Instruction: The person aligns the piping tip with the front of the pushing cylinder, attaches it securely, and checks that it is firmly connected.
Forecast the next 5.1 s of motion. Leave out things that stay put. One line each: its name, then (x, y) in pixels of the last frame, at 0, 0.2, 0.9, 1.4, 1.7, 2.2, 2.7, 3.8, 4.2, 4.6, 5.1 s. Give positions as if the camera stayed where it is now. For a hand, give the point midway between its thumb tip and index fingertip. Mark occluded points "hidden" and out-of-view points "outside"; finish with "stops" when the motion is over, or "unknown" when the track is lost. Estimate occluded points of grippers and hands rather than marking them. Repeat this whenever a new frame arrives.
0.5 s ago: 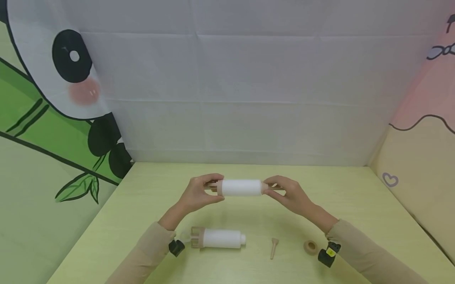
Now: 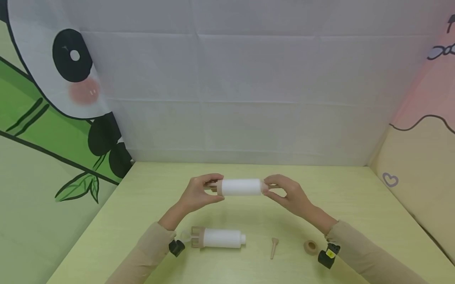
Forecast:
white piping syringe with beige nozzle: (240, 187) (241, 188) (243, 187) (244, 186) (243, 185) (241, 185) (244, 184) (246, 188) (242, 188) (240, 188) (228, 185)
left hand: (218, 188) (218, 188) (219, 188) (220, 187) (218, 187) (218, 187) (220, 187) (221, 192) (219, 191) (216, 190) (205, 186)

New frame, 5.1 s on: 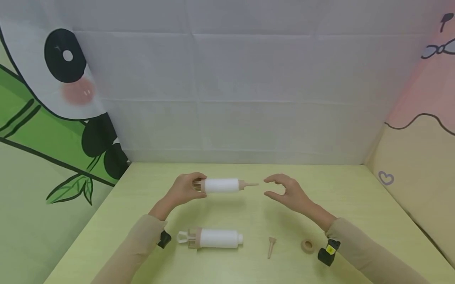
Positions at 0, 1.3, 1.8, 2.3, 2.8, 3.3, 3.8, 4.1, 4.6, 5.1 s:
white piping syringe with beige nozzle: (221, 185) (211, 195) (209, 193) (208, 194) (204, 193) stops
left hand: (201, 187) (193, 195) (192, 195) (192, 194) (194, 190) (211, 187) (240, 198) (254, 208) (266, 229) (267, 239)
right hand: (258, 188) (261, 193) (260, 194) (260, 195) (260, 195) (265, 193) (273, 198) (276, 207) (282, 223) (286, 236)

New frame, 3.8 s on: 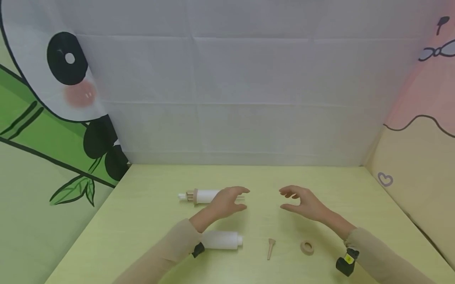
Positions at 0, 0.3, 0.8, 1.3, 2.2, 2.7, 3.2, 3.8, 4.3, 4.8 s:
long thin beige piping tip: (271, 248) (271, 248) (271, 248) (271, 248) (272, 249) (268, 238) (251, 204) (241, 193) (240, 189) (241, 183)
beige screw ring: (307, 248) (307, 248) (307, 248) (307, 248) (307, 248) (306, 246) (306, 243) (291, 218) (271, 199) (256, 188)
left hand: (241, 198) (255, 208) (266, 229) (267, 239) (266, 239) (261, 226) (244, 197) (233, 186) (232, 184) (232, 177)
right hand: (273, 199) (276, 207) (282, 223) (287, 235) (292, 241) (294, 245) (296, 245) (280, 219) (262, 200) (248, 188)

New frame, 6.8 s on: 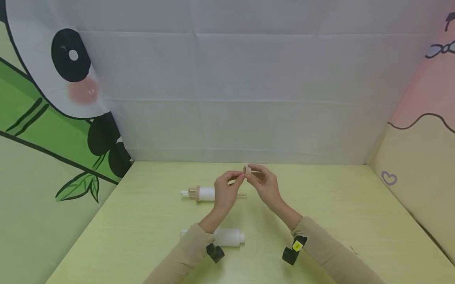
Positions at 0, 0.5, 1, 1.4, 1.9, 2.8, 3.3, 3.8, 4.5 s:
white piping cylinder with beige plunger collar: (226, 237) (226, 237) (226, 237) (226, 237) (216, 241) (221, 211) (226, 203) (233, 202) (234, 200)
long thin beige piping tip: (252, 172) (253, 176) (261, 189) (265, 193) (268, 196) (265, 198) stops
beige screw ring: (247, 171) (248, 176) (254, 189) (258, 194) (261, 197) (259, 200) (253, 199) stops
left hand: (239, 173) (235, 176) (218, 198) (207, 230) (200, 241) (204, 209) (209, 201) (213, 200) (213, 198)
right hand: (241, 171) (241, 176) (248, 188) (251, 193) (254, 195) (252, 200) (247, 200) stops

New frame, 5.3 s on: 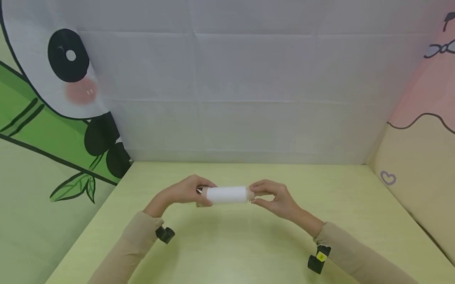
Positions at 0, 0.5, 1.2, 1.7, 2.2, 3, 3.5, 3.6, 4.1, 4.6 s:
long thin beige piping tip: (259, 194) (259, 192) (256, 195) (257, 195) (259, 197) (257, 200) stops
beige screw ring: (250, 193) (251, 192) (248, 196) (248, 197) (248, 197) (250, 199) stops
right hand: (246, 196) (246, 193) (242, 199) (243, 198) (243, 199) (244, 202) stops

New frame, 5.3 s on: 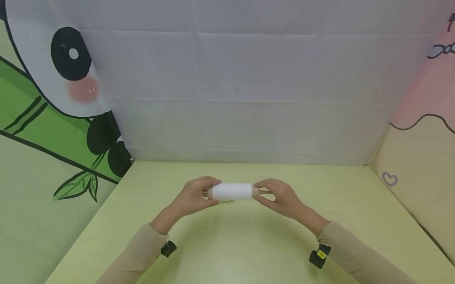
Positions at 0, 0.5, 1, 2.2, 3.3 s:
white piping cylinder with beige plunger collar: (231, 192) (231, 193) (232, 193) (233, 196) (212, 221)
long thin beige piping tip: (264, 192) (265, 193) (265, 194) (267, 197) (244, 224)
beige screw ring: (255, 191) (256, 193) (256, 193) (257, 197) (235, 223)
left hand: (214, 193) (214, 194) (214, 194) (215, 197) (194, 219)
right hand: (248, 192) (249, 194) (249, 195) (250, 200) (258, 208)

